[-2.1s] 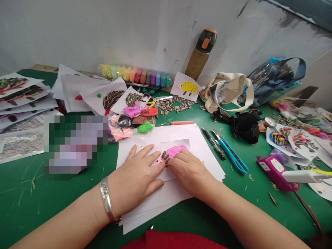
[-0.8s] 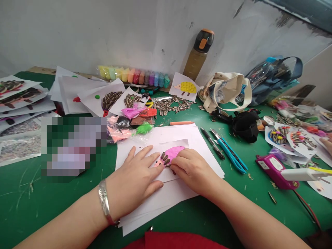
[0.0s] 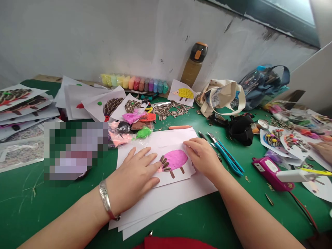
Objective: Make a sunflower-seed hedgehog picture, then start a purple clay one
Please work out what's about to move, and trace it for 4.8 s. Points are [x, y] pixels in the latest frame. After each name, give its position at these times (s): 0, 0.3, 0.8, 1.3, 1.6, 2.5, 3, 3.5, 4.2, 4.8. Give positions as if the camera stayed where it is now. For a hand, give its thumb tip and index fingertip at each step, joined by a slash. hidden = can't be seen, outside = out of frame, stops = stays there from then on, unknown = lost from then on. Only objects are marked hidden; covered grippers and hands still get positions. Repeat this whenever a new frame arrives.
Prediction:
orange craft tool: [179, 127] [179, 127] [179, 127] [179, 127] [179, 127] [179, 127] [172, 140] [171, 143] hidden hidden
pile of sunflower seeds: [171, 111] [171, 111] [171, 111] [175, 108] [167, 119] [168, 122] [168, 131] stops
left hand: [156, 178]/[162, 170] [156, 170]/[159, 168] [152, 158]/[154, 161] stops
right hand: [187, 148]/[181, 146] [185, 151]/[179, 153] [167, 123]/[160, 124] [157, 115]/[150, 115] [172, 109]/[165, 107] [173, 110]/[171, 108] [173, 127]/[166, 126] [179, 140]/[179, 145] [182, 131]/[176, 132] [183, 130]/[179, 132]

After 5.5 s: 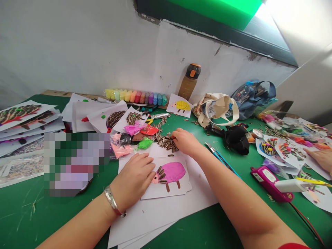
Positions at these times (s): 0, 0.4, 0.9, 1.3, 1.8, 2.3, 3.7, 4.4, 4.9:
striped sunflower seed: hidden hidden [177, 150] [168, 164] [164, 168] stops
striped sunflower seed: hidden hidden hidden hidden hidden hidden [170, 153] [168, 167] [163, 170]
left hand: [154, 169]/[156, 173] [154, 170]/[155, 173] [155, 172]/[156, 174] [156, 172]/[157, 173] [157, 174]/[157, 180] [157, 174]/[158, 179] [157, 175]/[159, 176] [160, 176]/[163, 173] [162, 173]/[166, 179]
right hand: [176, 139]/[172, 141] [176, 141]/[173, 142] [180, 148]/[177, 150] [173, 162]/[167, 164] [167, 165]/[165, 168] [165, 166]/[162, 171] [173, 154]/[171, 158] [177, 167]/[173, 172] [168, 173]/[162, 175]

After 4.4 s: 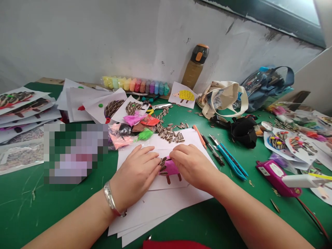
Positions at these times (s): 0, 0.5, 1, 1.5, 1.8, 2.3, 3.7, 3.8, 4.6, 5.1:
striped sunflower seed: [169, 158] [162, 161] [166, 159] [165, 161] stops
striped sunflower seed: hidden hidden hidden hidden hidden hidden [182, 139] [186, 139] [166, 164] [165, 165]
left hand: [159, 167]/[163, 164] [162, 165]/[166, 171] [160, 161]/[162, 163] [159, 167]/[163, 167] [160, 167]/[162, 172] [159, 168]/[163, 173] [159, 168]/[163, 171] [160, 168]/[163, 172] [159, 168]/[163, 171] [159, 167]/[161, 173]
right hand: [178, 159]/[174, 164] [168, 165]/[162, 167] [173, 160]/[167, 161] [173, 160]/[168, 163] [171, 161]/[167, 165] [170, 161]/[166, 164] [188, 140]/[183, 144] [190, 140]/[184, 143] [172, 163]/[169, 167] [169, 165]/[168, 169]

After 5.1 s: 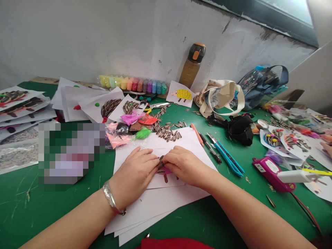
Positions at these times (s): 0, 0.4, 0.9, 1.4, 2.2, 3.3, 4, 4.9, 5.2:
small pinch of sunflower seeds: hidden hidden hidden [175, 136] [159, 163] [158, 158] [158, 156] stops
left hand: [157, 166]/[159, 171] [158, 166]/[160, 169] [157, 167]/[160, 170] [157, 165]/[157, 172] [163, 168]/[166, 162] [157, 163]/[156, 170] [161, 160]/[159, 171] [161, 156]/[157, 169] [162, 157]/[159, 168]
right hand: [167, 163]/[165, 168] [172, 161]/[172, 167] [183, 138]/[175, 141] [180, 139]/[176, 141] [164, 161]/[164, 163] [161, 158]/[160, 164] [163, 159]/[162, 161] [162, 158]/[160, 164] [162, 157]/[161, 161]

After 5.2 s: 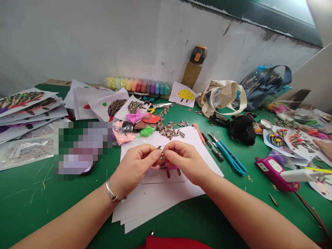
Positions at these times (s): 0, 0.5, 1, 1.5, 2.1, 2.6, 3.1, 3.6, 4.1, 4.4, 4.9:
small pinch of sunflower seeds: [160, 149] [160, 149] [158, 150] [153, 147] [155, 148] stops
striped sunflower seed: hidden [166, 154] [164, 154] [168, 161] stops
right hand: [165, 152]/[164, 155] [167, 153]/[167, 155] [165, 154]/[167, 157] [174, 159]/[173, 165] [173, 157]/[176, 165] [173, 157]/[177, 166] [172, 159]/[175, 166] [173, 160]/[174, 168] [178, 162]/[178, 170] [177, 162]/[179, 170] [175, 161]/[175, 170]

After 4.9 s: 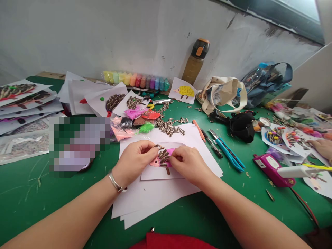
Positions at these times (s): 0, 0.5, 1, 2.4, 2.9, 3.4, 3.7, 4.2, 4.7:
small pinch of sunflower seeds: [156, 146] [157, 147] [162, 150] [159, 148] [160, 148] [160, 148] [166, 156] [173, 155] [172, 162]
left hand: [160, 150]/[156, 159] [162, 150]/[158, 161] [167, 154]/[166, 162] [163, 152]/[160, 162] [164, 152]/[160, 162] [163, 151]/[161, 163] [166, 159]/[170, 167] [164, 158]/[167, 161] [163, 157]/[164, 158]
right hand: [174, 157]/[175, 167] [176, 153]/[173, 154] [173, 155]/[169, 158] [174, 159]/[174, 167] [175, 159]/[176, 166] [178, 154]/[175, 157] [173, 158]/[165, 158] [177, 156]/[173, 160] [177, 160]/[175, 165]

